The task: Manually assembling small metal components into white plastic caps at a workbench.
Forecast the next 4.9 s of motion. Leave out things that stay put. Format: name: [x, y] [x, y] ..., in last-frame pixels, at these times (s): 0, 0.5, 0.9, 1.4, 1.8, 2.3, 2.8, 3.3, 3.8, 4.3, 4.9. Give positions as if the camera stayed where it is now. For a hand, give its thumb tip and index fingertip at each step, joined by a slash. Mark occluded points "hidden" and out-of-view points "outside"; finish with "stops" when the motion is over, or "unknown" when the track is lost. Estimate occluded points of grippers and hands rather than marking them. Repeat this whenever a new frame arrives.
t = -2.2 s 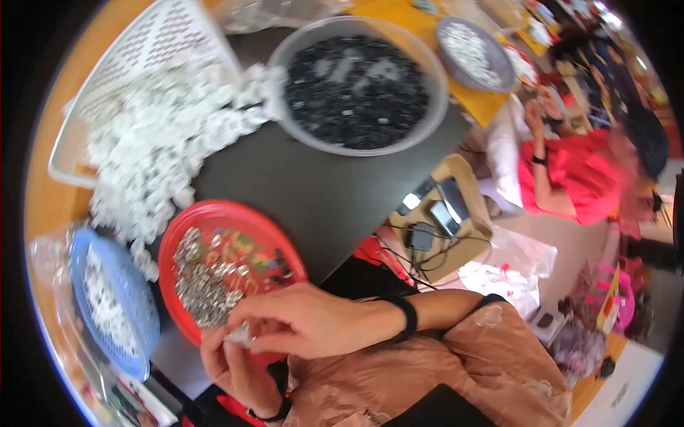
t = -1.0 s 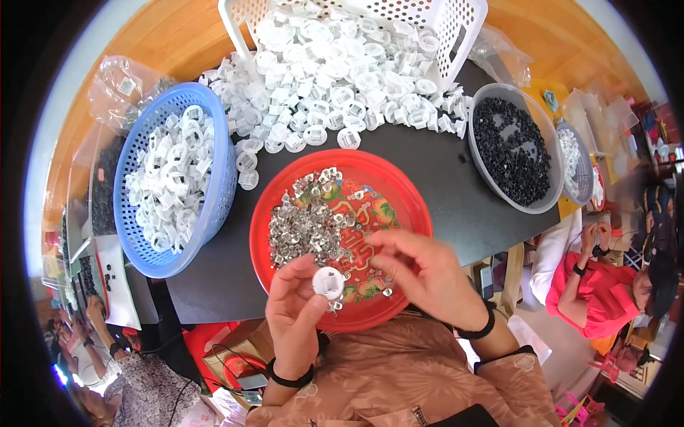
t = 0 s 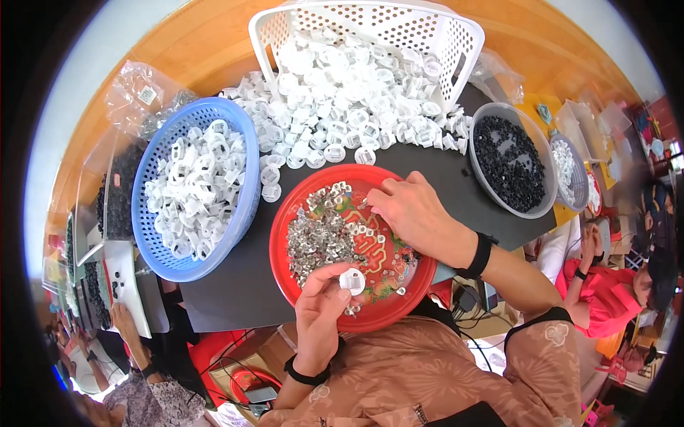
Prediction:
white plastic cap: [352, 281] [349, 276] [339, 274] [342, 275] [348, 274] [347, 272] [343, 271] [344, 269] [351, 273] [346, 271] [340, 273]
left hand: [345, 291]/[346, 265] [355, 283]/[353, 272] [343, 281]/[339, 275] [341, 286]/[337, 273] [351, 289]/[331, 254] [349, 288]/[337, 257] [338, 284]/[331, 255] [337, 280]/[330, 249] [338, 282]/[335, 255] [333, 278]/[335, 252] [340, 277]/[336, 260]
right hand: [380, 210]/[380, 204] [374, 278]/[376, 270] [364, 276]/[367, 266] [361, 277]/[366, 274] [369, 273]/[372, 264] [372, 284]/[353, 269] [363, 283]/[354, 256] [358, 278]/[358, 262] [362, 282]/[361, 259] [354, 288]/[349, 253] [359, 286]/[340, 257]

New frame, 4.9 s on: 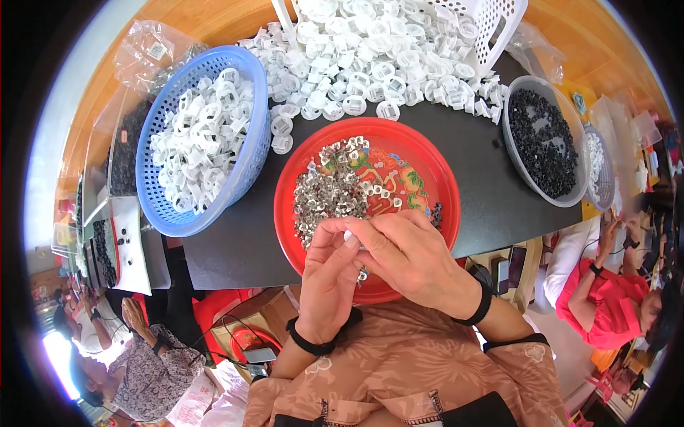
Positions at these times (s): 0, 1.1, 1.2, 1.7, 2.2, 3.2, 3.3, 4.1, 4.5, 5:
white plastic cap: [351, 237] [336, 240] [341, 240] [345, 241] [343, 238] [353, 254] [353, 254] [355, 258] stops
left hand: [350, 242]/[348, 223] [324, 244]/[332, 224] [328, 244]/[335, 222] [333, 245]/[339, 227] [332, 239]/[338, 225] [367, 241]/[368, 232] [366, 242]/[368, 232] stops
right hand: [370, 254]/[351, 220] [418, 232]/[412, 192] [434, 216]/[423, 174] [438, 203]/[422, 163] [424, 213]/[422, 201] [391, 238]/[385, 227] [392, 236]/[386, 225] [388, 239]/[385, 230] [388, 242]/[386, 232] [392, 249]/[388, 233]

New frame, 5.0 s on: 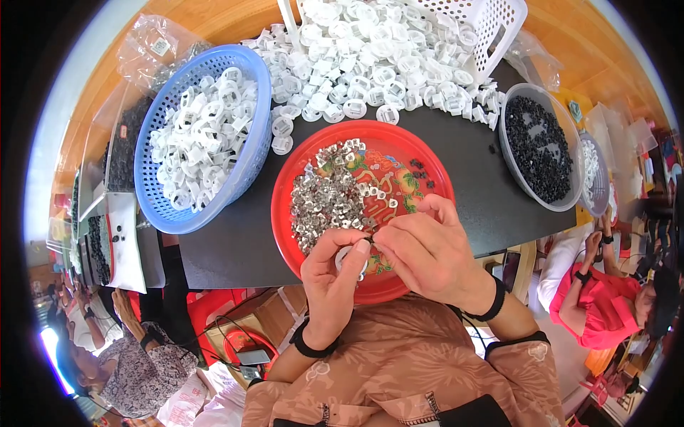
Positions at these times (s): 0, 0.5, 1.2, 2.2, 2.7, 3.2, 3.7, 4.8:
white plastic cap: [348, 259] [359, 242] [361, 244] [370, 239] [376, 243] hidden hidden hidden
left hand: [363, 245]/[365, 238] [345, 237]/[361, 211] [349, 248]/[354, 222] [371, 248]/[374, 226] [371, 254]/[377, 231] [148, 207]/[196, 156] [319, 248]/[340, 240] [330, 215]/[331, 201]
right hand: [389, 250]/[385, 234] [387, 244]/[390, 236] [376, 259]/[379, 251] [379, 252]/[383, 242] [386, 252]/[386, 241] [420, 239]/[422, 228] [414, 120]/[414, 106] [417, 86]/[413, 76]

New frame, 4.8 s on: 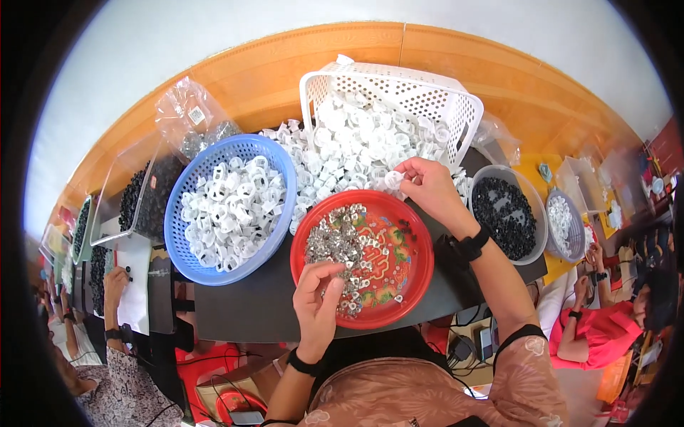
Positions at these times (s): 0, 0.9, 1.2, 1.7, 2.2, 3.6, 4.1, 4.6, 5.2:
white plastic cap: [394, 179] [375, 187] [348, 183] [315, 181] [306, 188] [361, 260] [348, 275] [342, 270] [340, 273]
small metal clip: hidden hidden hidden hidden hidden [354, 242] [342, 263] [347, 263] [344, 272]
left hand: [338, 281]/[339, 271] [371, 201]/[373, 174] [335, 188]/[344, 169] [282, 180]/[323, 156] [271, 179]/[317, 156] [347, 253]/[357, 242] [340, 271]/[343, 262] [345, 280]/[335, 255] [345, 287]/[327, 261]
right hand: [402, 182]/[399, 174] [390, 197]/[381, 174] [385, 193]/[378, 182] [387, 238]/[387, 233] [388, 249]/[386, 243] [363, 233]/[358, 229] [355, 269]/[359, 260] [356, 268]/[356, 271] [355, 278]/[358, 272]

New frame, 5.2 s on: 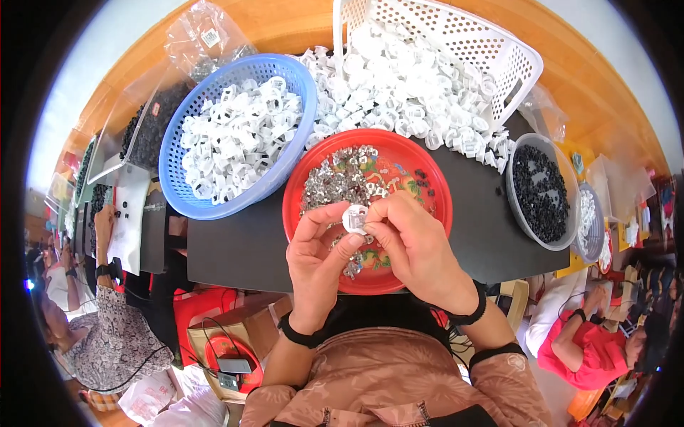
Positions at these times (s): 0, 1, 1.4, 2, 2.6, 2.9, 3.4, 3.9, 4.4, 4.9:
white plastic cap: [356, 219] [361, 225] [357, 228] [351, 229] [357, 241] [346, 237] [359, 241] [364, 233] [352, 235] [324, 219]
left hand: [359, 237]/[342, 203] [352, 231]/[344, 193] [345, 228]/[344, 209] [349, 230]/[349, 215] [351, 242]/[362, 221] [333, 240]/[347, 217] [350, 241]/[364, 224] [383, 233]/[386, 222] [370, 233]/[372, 227] [333, 216]/[340, 209]
right hand: [373, 228]/[378, 221] [368, 243]/[366, 211] [364, 245]/[361, 212] [371, 248]/[362, 217] [370, 258]/[370, 231] [442, 192]/[441, 186] [433, 190]/[434, 190] [390, 221]/[393, 223] [388, 232]/[393, 228] [407, 204]/[410, 201]

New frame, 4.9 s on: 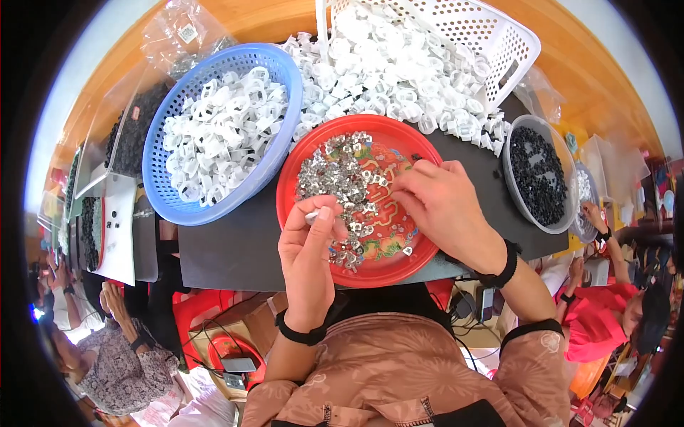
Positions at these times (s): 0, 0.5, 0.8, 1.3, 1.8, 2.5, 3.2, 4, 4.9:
white plastic cap: [314, 216] [317, 217] [319, 215] [317, 216] [315, 217] [315, 215] [332, 229] [338, 233] [343, 232]
small black insert: hidden hidden hidden hidden hidden hidden [359, 221] [367, 219] [373, 221]
left hand: [323, 212]/[331, 203] [325, 213]/[332, 205] [325, 211]/[333, 204] [322, 212]/[329, 203] [320, 211]/[328, 204] [320, 210]/[328, 203] [348, 225]/[351, 211] [361, 228]/[363, 217] [361, 225]/[367, 222]
right hand: [401, 192]/[404, 189] [377, 201]/[377, 195] [375, 202]/[373, 195] [380, 211]/[377, 206] [395, 216]/[390, 208] [374, 222]/[374, 210] [369, 230]/[367, 228] [377, 229]/[372, 226] [396, 228]/[397, 222]

